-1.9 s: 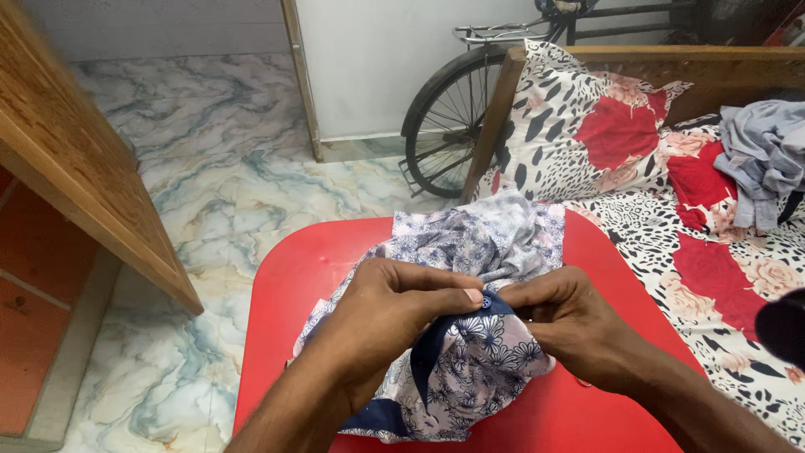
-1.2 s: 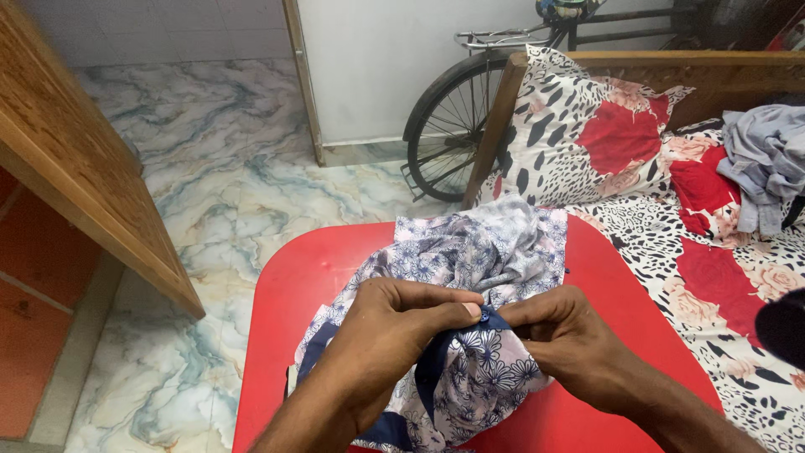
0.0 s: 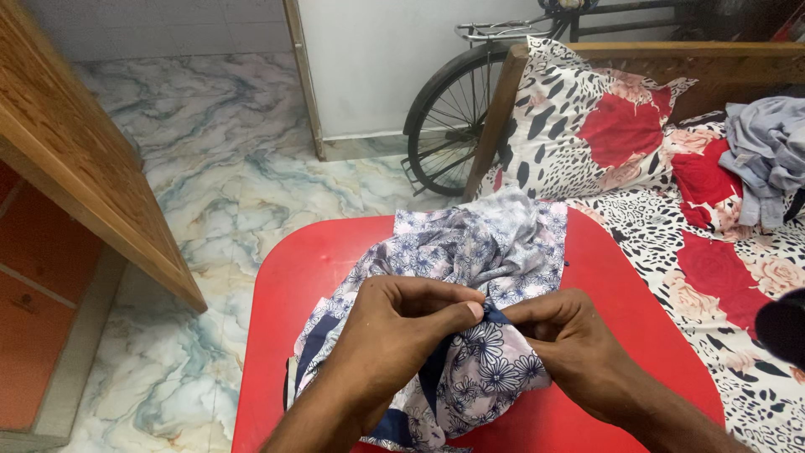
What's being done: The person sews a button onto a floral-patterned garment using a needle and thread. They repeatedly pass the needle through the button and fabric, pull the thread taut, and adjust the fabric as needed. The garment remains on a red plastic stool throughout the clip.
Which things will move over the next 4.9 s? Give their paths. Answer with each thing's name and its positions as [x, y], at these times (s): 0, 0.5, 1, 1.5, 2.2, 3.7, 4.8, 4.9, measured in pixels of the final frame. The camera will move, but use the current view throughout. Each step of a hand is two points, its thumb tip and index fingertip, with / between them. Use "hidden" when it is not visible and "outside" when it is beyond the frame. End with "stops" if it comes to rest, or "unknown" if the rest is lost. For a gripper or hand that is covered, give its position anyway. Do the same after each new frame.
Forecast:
left hand: [478, 310]/[484, 303] [475, 303]/[481, 304] [474, 310]/[477, 307] [483, 314]/[485, 309] [485, 327]/[482, 317] [482, 321]/[487, 311] [482, 327]/[484, 312] [483, 328]/[486, 313]

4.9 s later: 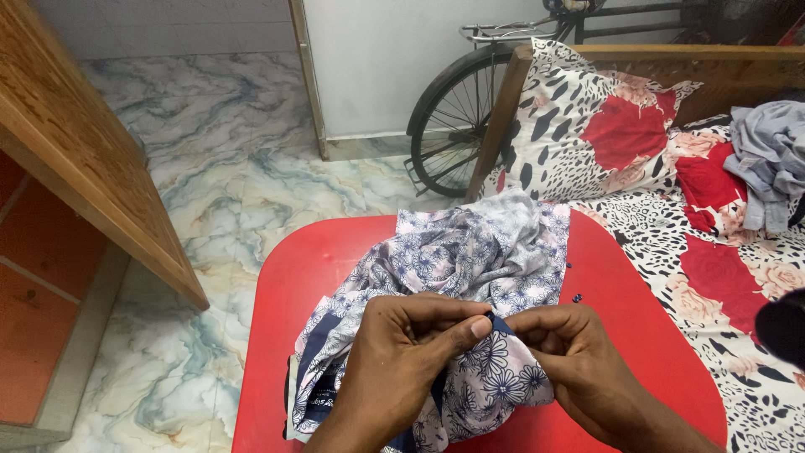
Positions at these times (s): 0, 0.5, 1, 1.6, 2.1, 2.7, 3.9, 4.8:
floral shirt with navy trim: [447, 332] [446, 333] [447, 330] [444, 327] [444, 329] [443, 330] [443, 325] [436, 310]
right hand: [513, 346]/[492, 333] [517, 351]/[496, 336] [511, 342]/[491, 332] [508, 349]/[488, 338] [510, 351]/[488, 338] [509, 344]/[486, 333] [498, 348]/[478, 340] [493, 308]/[484, 310]

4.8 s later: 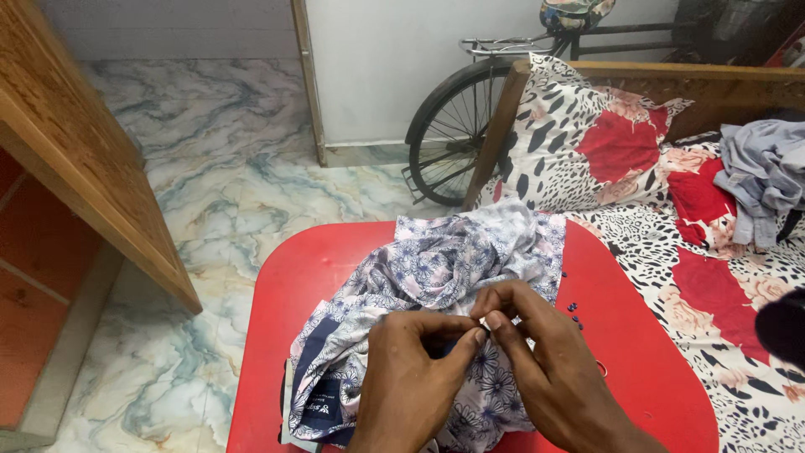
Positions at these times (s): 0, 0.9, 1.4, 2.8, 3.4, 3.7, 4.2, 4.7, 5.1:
floral shirt with navy trim: [438, 315] [436, 329] stops
small navy button: hidden hidden hidden [463, 303] [466, 307] [478, 318] hidden hidden hidden
sewing needle with thread: [482, 323] [629, 203] [633, 185] [469, 307] [470, 321] [476, 327] [474, 316] [475, 319] hidden
left hand: [482, 330]/[475, 326] [423, 370]/[415, 364] [419, 372]/[406, 369] [463, 301]/[452, 282] [464, 311]/[454, 289] [472, 324]/[470, 304] [468, 321]/[472, 304] [467, 322]/[473, 302] [474, 344]/[481, 323]
right hand: [494, 314]/[484, 316] [655, 191]/[632, 198] [660, 173]/[643, 174] [478, 308]/[474, 335] [485, 315]/[473, 338] [485, 322]/[484, 350] [491, 316]/[502, 294] [483, 317]/[495, 287] [475, 316]/[480, 340]

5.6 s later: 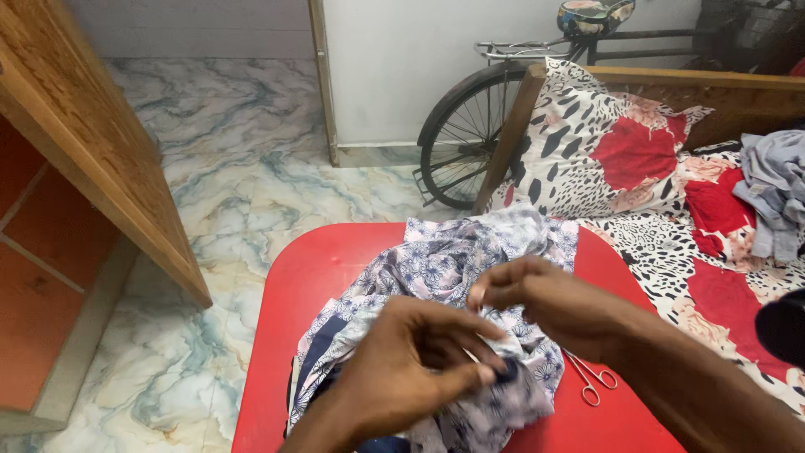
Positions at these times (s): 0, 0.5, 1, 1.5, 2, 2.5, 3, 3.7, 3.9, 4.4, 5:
floral shirt with navy trim: [447, 330] [437, 316] [436, 320] [438, 317] [448, 334] [445, 334] [436, 331] [448, 341] stops
left hand: [486, 374]/[505, 344] [509, 412]/[527, 374] [494, 413]/[508, 378] [498, 409]/[513, 376] [472, 350]/[477, 317] [483, 384]/[481, 356] [483, 397]/[478, 377] [466, 355]/[470, 327] [472, 347]/[474, 322] [474, 353]/[481, 329] [468, 342]/[466, 332]
right hand: [486, 300]/[477, 307] [473, 304]/[469, 325] [464, 333]/[468, 361] [469, 303]/[464, 322] [518, 305]/[483, 354] [514, 358]/[507, 384] [469, 318]/[482, 323] [465, 329]/[456, 325] [470, 370]/[453, 355] [495, 373]/[479, 371] [496, 367]/[478, 358]

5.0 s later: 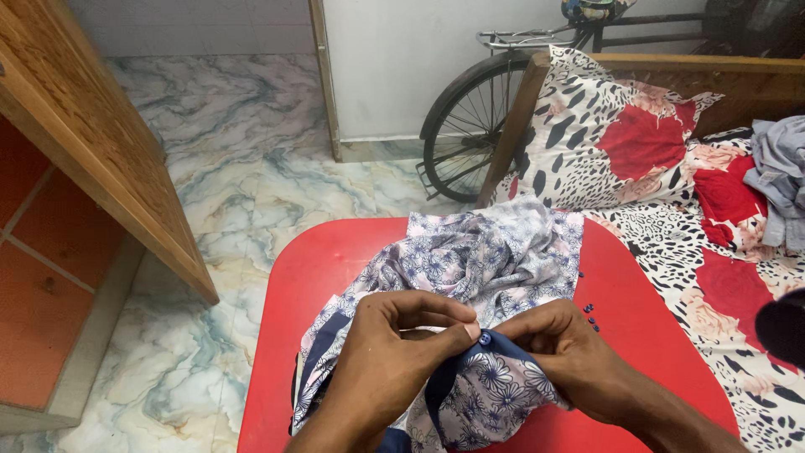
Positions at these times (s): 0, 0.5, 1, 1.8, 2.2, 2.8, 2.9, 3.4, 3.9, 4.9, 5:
floral shirt with navy trim: [453, 330] [450, 330] [449, 328] [450, 324] [446, 311] [443, 325] stops
small navy button: [485, 338] hidden hidden hidden hidden hidden hidden hidden hidden [463, 350] [463, 346]
sewing needle with thread: hidden hidden hidden hidden hidden hidden hidden hidden [466, 278] [476, 315] [474, 329]
left hand: [472, 334]/[470, 324] [488, 344]/[487, 325] [488, 338]/[493, 329] [482, 324]/[484, 310] [470, 331]/[462, 320] [446, 375]/[433, 371] [446, 377]/[436, 374] [451, 386]/[436, 382] [466, 393]/[458, 386] [449, 360]/[459, 341] [453, 358]/[463, 335]
right hand: [501, 359]/[483, 350] [504, 359]/[480, 338] [506, 357]/[485, 337] [515, 330]/[493, 296] [481, 312]/[481, 307] [510, 247]/[496, 240] [481, 290]/[475, 266] [464, 315]/[465, 330] [481, 273]/[468, 276] [489, 304]/[471, 300] [494, 317]/[480, 310]

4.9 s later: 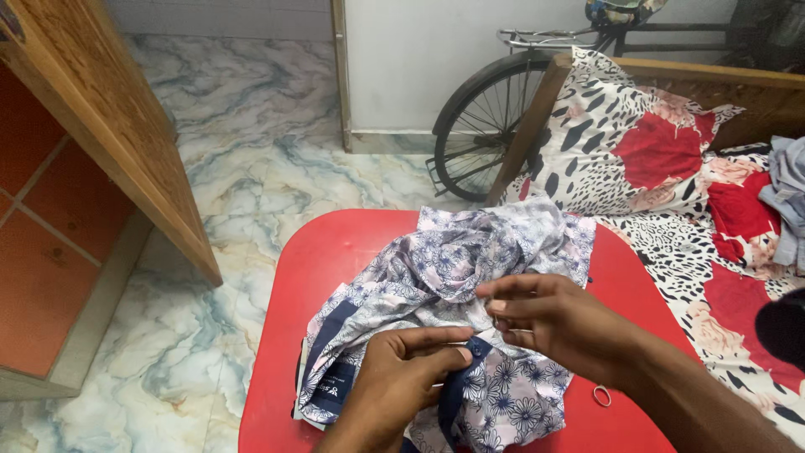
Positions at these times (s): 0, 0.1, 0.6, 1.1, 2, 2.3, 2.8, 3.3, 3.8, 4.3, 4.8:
sewing needle with thread: [488, 315] [487, 328] [482, 330] [480, 329] hidden hidden hidden hidden hidden hidden hidden
left hand: [461, 358]/[471, 339] [465, 356]/[476, 333] [462, 348]/[468, 330] [468, 340]/[469, 326] [477, 328]/[473, 317] [478, 338]/[475, 320] [477, 356]/[484, 327] [481, 351]/[483, 323] [505, 371]/[509, 344] [497, 379]/[473, 350] [493, 368]/[472, 337]
right hand: [503, 304]/[484, 299] [508, 317]/[493, 310] [498, 323]/[490, 318] [495, 329]/[486, 316] [490, 362]/[479, 343] [499, 351]/[487, 346] [504, 339]/[511, 353] [499, 340]/[472, 343] [500, 308]/[494, 316] [488, 287]/[488, 297] [486, 349]/[485, 377]

